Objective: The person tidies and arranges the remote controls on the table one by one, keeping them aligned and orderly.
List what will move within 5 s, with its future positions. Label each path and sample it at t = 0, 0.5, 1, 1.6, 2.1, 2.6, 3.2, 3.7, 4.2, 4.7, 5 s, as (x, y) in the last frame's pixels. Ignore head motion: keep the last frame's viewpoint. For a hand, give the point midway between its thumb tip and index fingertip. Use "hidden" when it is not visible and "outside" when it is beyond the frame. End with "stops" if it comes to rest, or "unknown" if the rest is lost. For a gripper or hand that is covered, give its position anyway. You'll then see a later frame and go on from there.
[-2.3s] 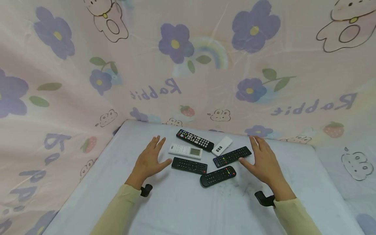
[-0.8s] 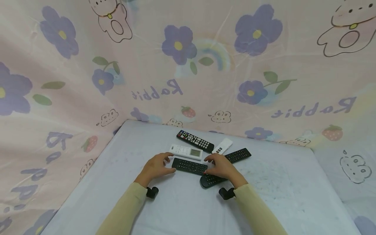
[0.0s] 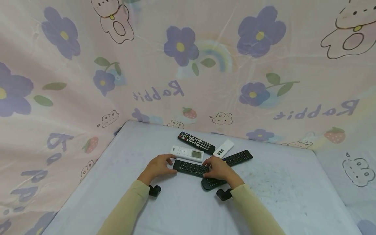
black rectangular remote with red power button: (191, 168) (191, 168) (191, 168) (193, 166) (192, 167) (186, 170) (177, 173) (170, 176) (166, 177) stops
left hand: (178, 166) (178, 166) (178, 167) (180, 169) (181, 175) (175, 180) (170, 184) (166, 186) (162, 186) stops
right hand: (204, 172) (203, 173) (204, 170) (207, 166) (208, 163) (201, 164) (189, 163) (180, 165) (174, 166) stops

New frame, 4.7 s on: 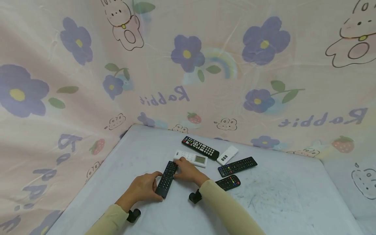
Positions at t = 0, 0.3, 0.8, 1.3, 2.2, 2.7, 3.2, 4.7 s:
left hand: (164, 189) (164, 189) (164, 179) (170, 163) (177, 153) (178, 153) (178, 155) (179, 150)
right hand: (175, 169) (175, 169) (192, 167) (205, 164) (208, 165) (207, 166) (207, 166) (208, 160)

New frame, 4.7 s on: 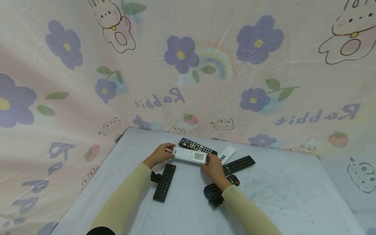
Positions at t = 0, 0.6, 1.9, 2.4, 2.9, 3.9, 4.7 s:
white remote with LCD screen: (190, 155) (192, 158) (192, 163) (191, 167) (187, 176) (177, 184) (177, 185)
left hand: (177, 152) (179, 154) (179, 167) (181, 174) (181, 186) (174, 197) (176, 198)
right hand: (206, 161) (209, 163) (209, 161) (206, 161) (198, 165) (186, 172) (184, 173)

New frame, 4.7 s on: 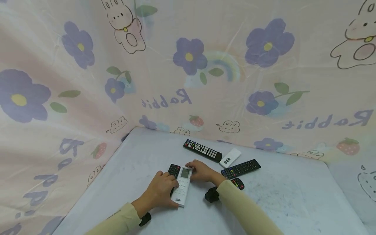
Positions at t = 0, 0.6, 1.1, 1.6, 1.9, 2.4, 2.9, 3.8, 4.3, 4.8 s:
black rounded remote with colored buttons: (227, 189) (227, 189) (227, 189) (227, 189) (227, 189) (226, 189) (226, 189) (224, 192) (216, 190) (207, 188)
left hand: (180, 199) (190, 195) (205, 187) (213, 192) (214, 195) (216, 195) (217, 196) (215, 202) (208, 202) (199, 201)
right hand: (188, 174) (204, 171) (223, 177) (238, 182) (241, 185) (241, 185) (240, 185) (238, 185) (230, 182) (218, 178)

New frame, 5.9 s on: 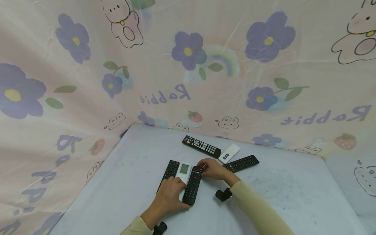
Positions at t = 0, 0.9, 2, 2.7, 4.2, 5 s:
long black remote with white buttons: (201, 146) (201, 146) (201, 146) (202, 147) (202, 147) (209, 159)
left hand: (190, 199) (191, 190) (182, 145) (186, 142) (189, 141) (199, 147)
right hand: (201, 172) (202, 170) (218, 153) (217, 153) (217, 157) (219, 172)

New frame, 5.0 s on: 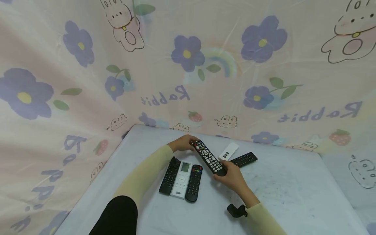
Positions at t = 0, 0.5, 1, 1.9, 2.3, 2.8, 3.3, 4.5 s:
long black remote with white buttons: (209, 157) (212, 167) (211, 178) (208, 181) (209, 182) (207, 181) (206, 182) (206, 185)
left hand: (199, 146) (204, 153) (207, 160) (209, 162) (210, 164) (210, 164) (209, 165) (220, 158)
right hand: (219, 169) (221, 183) (216, 195) (211, 198) (211, 199) (209, 198) (208, 200) (235, 149)

